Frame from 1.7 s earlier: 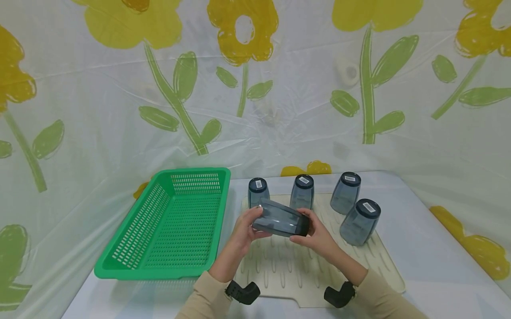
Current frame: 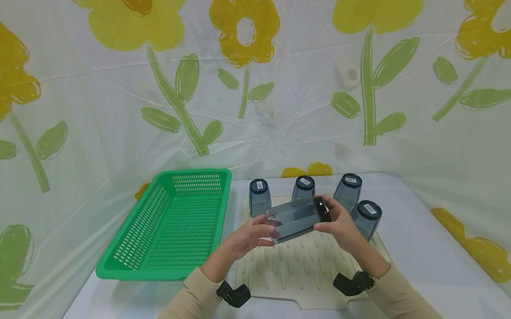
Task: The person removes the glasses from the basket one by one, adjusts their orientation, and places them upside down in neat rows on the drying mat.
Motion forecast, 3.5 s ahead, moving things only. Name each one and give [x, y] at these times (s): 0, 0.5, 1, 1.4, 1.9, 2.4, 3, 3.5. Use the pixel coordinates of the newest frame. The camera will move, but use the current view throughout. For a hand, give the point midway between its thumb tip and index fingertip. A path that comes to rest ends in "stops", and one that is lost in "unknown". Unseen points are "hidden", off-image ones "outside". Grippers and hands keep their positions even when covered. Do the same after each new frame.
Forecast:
translucent blue-gray glass: [297, 219] [297, 218] [300, 217] [304, 217] [310, 218] [311, 218] [311, 222] [310, 224]
left hand: [275, 222] [276, 223] [268, 219] [265, 219] [262, 218] [257, 217] [256, 221] [257, 224]
right hand: [311, 212] [310, 207] [311, 204] [315, 203] [313, 201] [310, 201] [309, 207] [308, 210]

